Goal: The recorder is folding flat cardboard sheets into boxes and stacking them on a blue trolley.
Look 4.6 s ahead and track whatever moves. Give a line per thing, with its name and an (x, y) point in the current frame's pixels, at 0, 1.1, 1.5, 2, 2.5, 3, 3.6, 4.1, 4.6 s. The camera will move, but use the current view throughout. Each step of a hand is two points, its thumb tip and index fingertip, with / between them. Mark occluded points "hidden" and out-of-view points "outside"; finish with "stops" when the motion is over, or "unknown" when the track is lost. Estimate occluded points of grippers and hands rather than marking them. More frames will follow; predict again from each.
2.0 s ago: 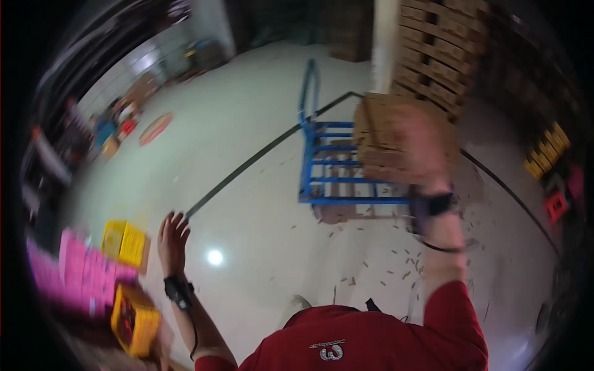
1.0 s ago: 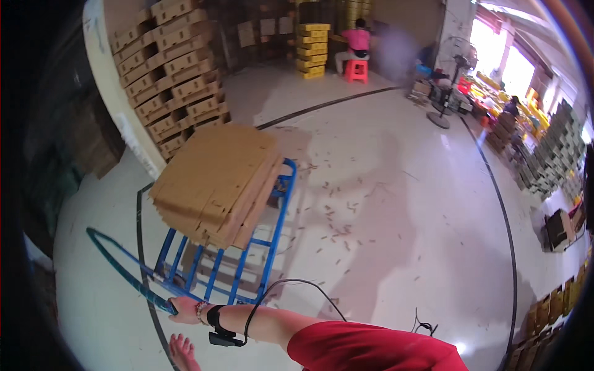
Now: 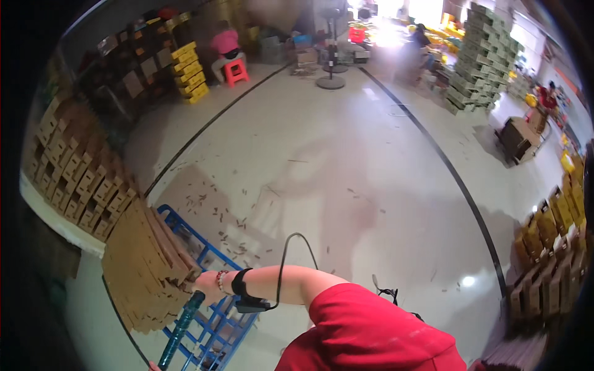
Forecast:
blue platform trolley: (202, 306) (248, 331) (279, 346) (314, 326) (381, 292) (428, 251) (470, 217) (482, 204) (500, 195)
stack of flat cardboard sheets: (144, 264) (171, 346) outside outside outside (401, 328) (477, 237) (483, 221) (518, 181)
left hand: (152, 370)/outside outside outside (395, 369)/(396, 370) (487, 305)/(484, 311) (521, 226)/(520, 233) (537, 188)/(536, 194) (537, 170)/(537, 174) (547, 174)/(546, 180)
right hand: (205, 311)/(199, 303) (242, 251)/(236, 249) (246, 287)/(235, 280) (290, 246)/(277, 242) (422, 215)/(412, 199) (455, 164)/(451, 161) (494, 144)/(493, 143) (499, 129)/(500, 129) (509, 136)/(507, 135)

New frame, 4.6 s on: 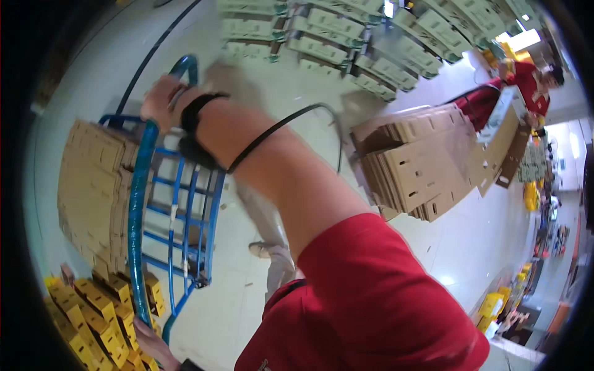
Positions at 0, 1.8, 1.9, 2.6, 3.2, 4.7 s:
blue platform trolley: (167, 204) (455, 306) (457, 304) (485, 295) (499, 269) (502, 202)
stack of flat cardboard sheets: (95, 195) (457, 321) (461, 318) (492, 303) (506, 277) (510, 207)
left hand: (138, 315)/(136, 313) (423, 364)/(416, 364) (427, 363)/(420, 363) (462, 346)/(457, 347) (486, 311)/(482, 312) (504, 242)/(502, 244)
right hand: (168, 126)/(163, 116) (474, 279)/(475, 279) (476, 279)/(476, 279) (499, 277)/(500, 278) (509, 252)/(509, 253) (512, 199)/(513, 199)

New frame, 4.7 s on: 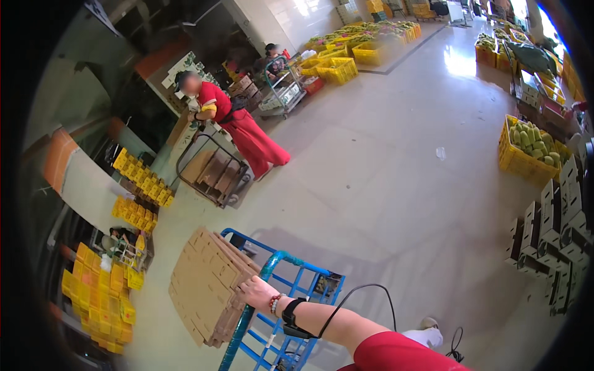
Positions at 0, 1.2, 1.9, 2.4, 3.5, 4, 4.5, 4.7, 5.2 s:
blue platform trolley: (269, 311) outside outside outside hidden hidden hidden hidden hidden
stack of flat cardboard sheets: (212, 286) (260, 341) outside outside hidden hidden hidden hidden hidden
right hand: (252, 299)/(247, 296) outside outside unknown

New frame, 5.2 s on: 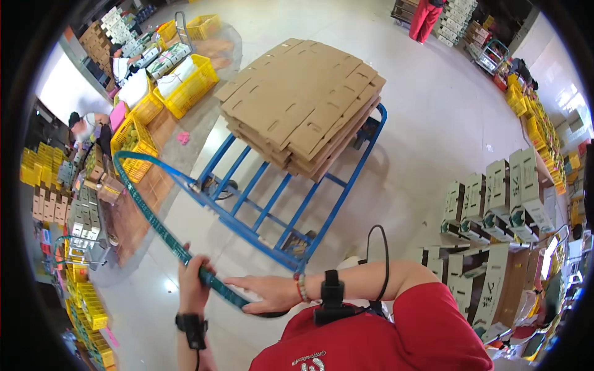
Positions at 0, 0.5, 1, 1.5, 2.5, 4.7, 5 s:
blue platform trolley: (274, 190) (263, 215) (244, 210) stops
stack of flat cardboard sheets: (302, 104) (321, 81) (347, 41) stops
slotted cardboard box sheet: hidden (298, 106) (307, 110) (317, 119) (346, 92) (344, 65) (338, 31)
left hand: (200, 257)/(188, 244) (182, 309)/(162, 304) (226, 172)/(221, 186) (270, 178)/(268, 177) (273, 117)/(266, 112) (344, 110)/(336, 95) (267, 49)/(260, 41)
right hand: (248, 310)/(228, 280) (334, 133)/(334, 139) (368, 97)/(362, 98) (384, 114)/(381, 112) unknown

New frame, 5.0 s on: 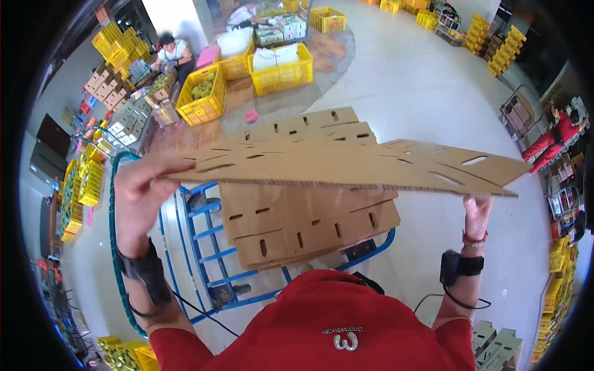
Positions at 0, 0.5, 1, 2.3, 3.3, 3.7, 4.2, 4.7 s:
slotted cardboard box sheet: (343, 165) (292, 64) (288, 80) (335, 206) (334, 211) (333, 210) (334, 208) (318, 202)
left hand: (177, 187)/(179, 168) (129, 92)/(132, 85) (81, 138)/(83, 125) (282, 243)/(284, 242) (271, 245)/(274, 244) (271, 241)/(271, 239) (273, 239)/(273, 236) (301, 262)/(299, 258)
right hand: (468, 197)/(488, 177) (445, 115)/(480, 103) (449, 119)/(451, 110) (356, 251)/(360, 240) (404, 257)/(402, 255) (402, 250)/(402, 248) (403, 244)/(403, 244) (381, 201)/(386, 188)

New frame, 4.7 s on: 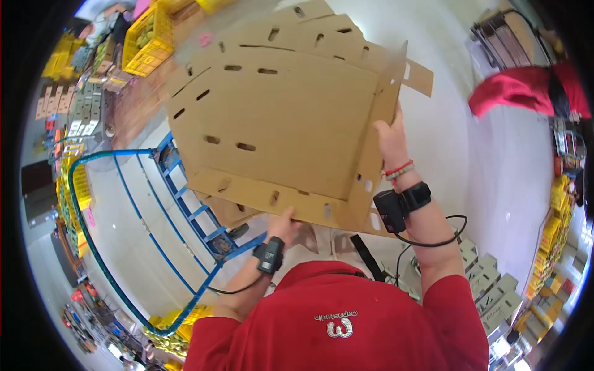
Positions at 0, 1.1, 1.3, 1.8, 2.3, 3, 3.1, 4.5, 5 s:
slotted cardboard box sheet: (292, 130) (291, 125) (277, 115) (296, 124) (309, 125) (300, 127) (302, 127) (270, 121) (237, 146)
left hand: (286, 207)/(284, 199) (200, 147)/(197, 154) (191, 144)/(192, 147) (185, 144)/(187, 146) (188, 144)/(185, 143) (272, 218)/(280, 220) (270, 215)/(279, 215) (219, 176)/(217, 167) (138, 187)/(165, 176)
right hand: (381, 124)/(388, 103) (421, 145)/(417, 135) (410, 141)/(407, 131) (426, 147)/(421, 138) (433, 151)/(446, 139) (408, 184)/(406, 188) (407, 187)/(402, 191) (360, 127)/(359, 110) (394, 88)/(379, 63)

